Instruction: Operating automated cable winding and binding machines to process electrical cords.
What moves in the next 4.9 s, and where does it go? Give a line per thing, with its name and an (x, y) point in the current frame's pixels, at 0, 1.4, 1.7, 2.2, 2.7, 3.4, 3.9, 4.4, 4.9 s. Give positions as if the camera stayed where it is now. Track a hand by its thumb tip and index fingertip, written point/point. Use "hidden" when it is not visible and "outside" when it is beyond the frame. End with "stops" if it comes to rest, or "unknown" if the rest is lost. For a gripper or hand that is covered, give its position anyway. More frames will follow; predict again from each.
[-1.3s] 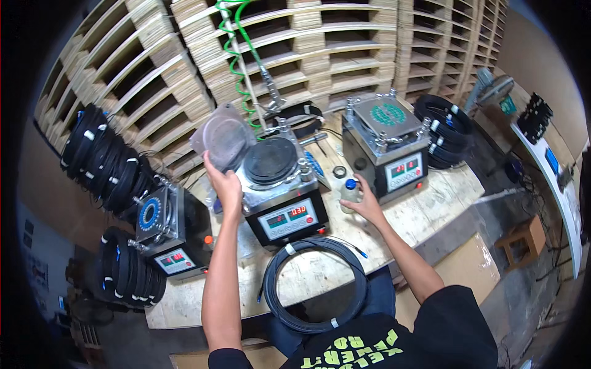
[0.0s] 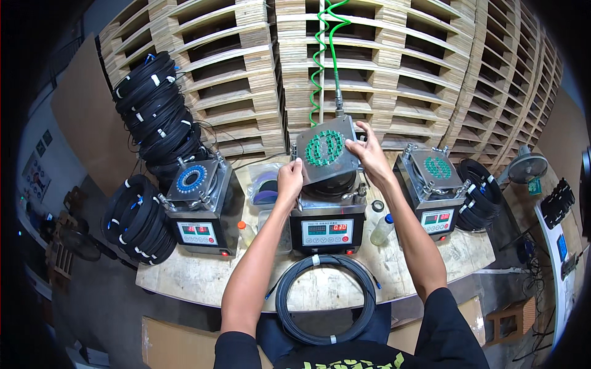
black cable coil with blue connectors: (325, 299) (325, 299) (326, 299) (327, 300) (326, 301) (313, 301) (181, 233) (177, 205) (171, 212)
square metal fixture plate with green sockets: (326, 149) (328, 170) stops
left hand: (299, 159)/(304, 173) (286, 228)/(284, 224) (289, 267)/(288, 263) (284, 273)/(283, 275) (286, 276)/(292, 273) (271, 294)/(274, 271) (156, 227)/(150, 200) (165, 207)/(163, 183) (164, 209)/(161, 185)
right hand: (349, 143)/(356, 128) (372, 234)/(371, 228) (360, 263)/(359, 260) (365, 268)/(358, 268) (361, 265)/(361, 261) (355, 285)/(354, 265) (240, 205)/(231, 181) (226, 202)/(224, 181) (220, 207)/(221, 185)

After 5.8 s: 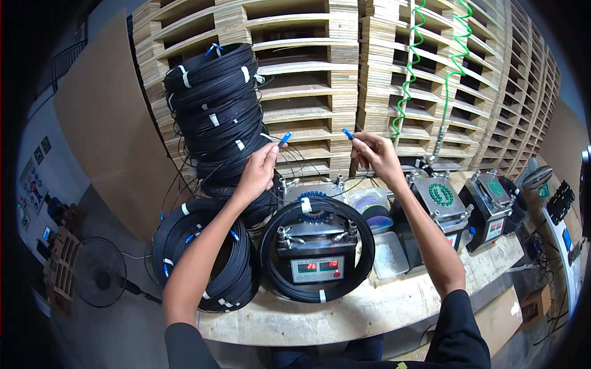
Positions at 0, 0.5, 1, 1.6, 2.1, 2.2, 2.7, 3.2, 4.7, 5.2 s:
left hand: (275, 150)/(281, 145) (291, 175)/(289, 175) (294, 187)/(292, 184) (294, 192)/(295, 187) (303, 195)/(301, 188) (303, 196)/(300, 188) (316, 184)/(316, 187) (309, 184)/(314, 189) (302, 168)/(307, 171) (282, 171)/(285, 169)
right hand: (354, 143)/(349, 139) (330, 188)/(329, 183) (326, 187)/(328, 182) (322, 188)/(319, 184) (320, 188)/(329, 191) (322, 179)/(332, 187) (321, 182)/(330, 183) (347, 170)/(347, 168) (344, 165)/(351, 163) (334, 187)/(350, 168)

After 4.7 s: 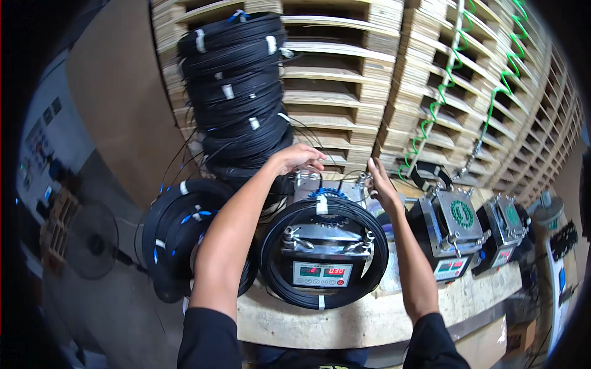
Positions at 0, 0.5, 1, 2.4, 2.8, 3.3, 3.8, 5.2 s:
left hand: (322, 158)/(327, 162) (299, 158)/(303, 156) (290, 154)/(296, 165) (285, 240)/(286, 238) (280, 243)/(277, 238) (281, 244)/(275, 242) (280, 236)/(273, 238) (279, 239)/(269, 217)
right hand: (369, 164)/(375, 162) (355, 186)/(373, 167) (357, 184)/(375, 170) (389, 234)/(388, 223) (385, 238)/(384, 228) (380, 242)/(384, 229) (354, 256)/(361, 245) (376, 254)/(383, 255)

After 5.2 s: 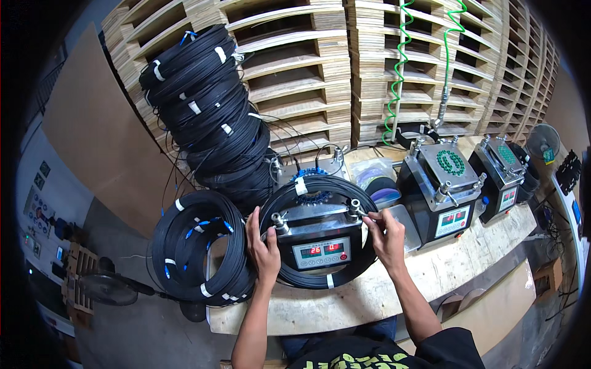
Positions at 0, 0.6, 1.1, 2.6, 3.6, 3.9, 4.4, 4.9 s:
left hand: (271, 227)/(258, 209) (274, 223)/(263, 206) (277, 229)/(262, 211) (258, 234)/(261, 220) (270, 235)/(271, 231) (274, 229)/(272, 221) (269, 146)/(272, 161) (268, 151)/(277, 159)
right hand: (368, 220)/(376, 219) (340, 256)/(336, 241) (351, 260)/(331, 237) (383, 209)/(375, 198) (368, 216)/(376, 214) (370, 211)/(377, 212) (344, 141)/(345, 149) (348, 140)/(347, 148)

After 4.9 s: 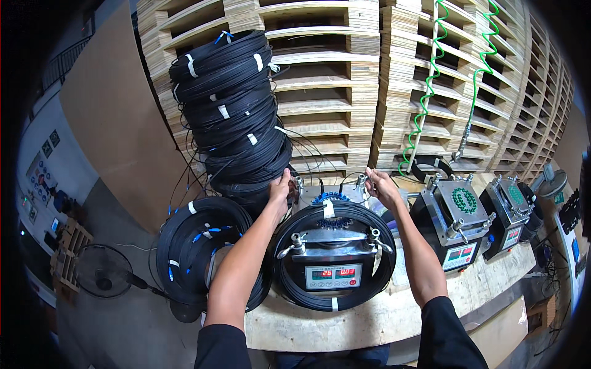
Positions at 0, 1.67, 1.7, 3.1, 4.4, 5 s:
left hand: (288, 169)/(296, 178) (305, 180)/(293, 177) (305, 180)/(293, 176) (305, 178)/(293, 175) (292, 181)/(294, 193) (295, 183)/(296, 193)
right hand: (369, 168)/(367, 177) (374, 180)/(374, 180) (374, 180)/(374, 179) (369, 182)/(368, 177) stops

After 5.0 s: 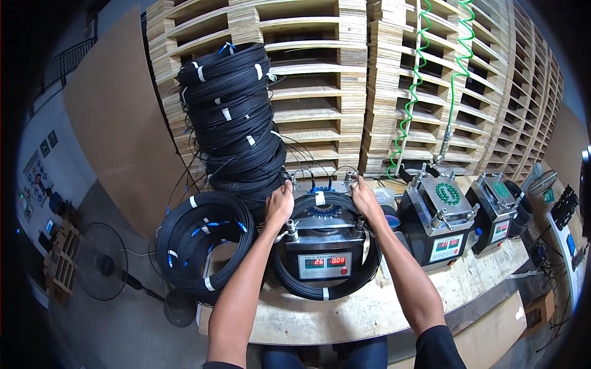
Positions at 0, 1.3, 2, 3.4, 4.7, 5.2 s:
left hand: (287, 179)/(289, 190) (299, 187)/(288, 173) (301, 188)/(286, 172) (302, 184)/(284, 170) stops

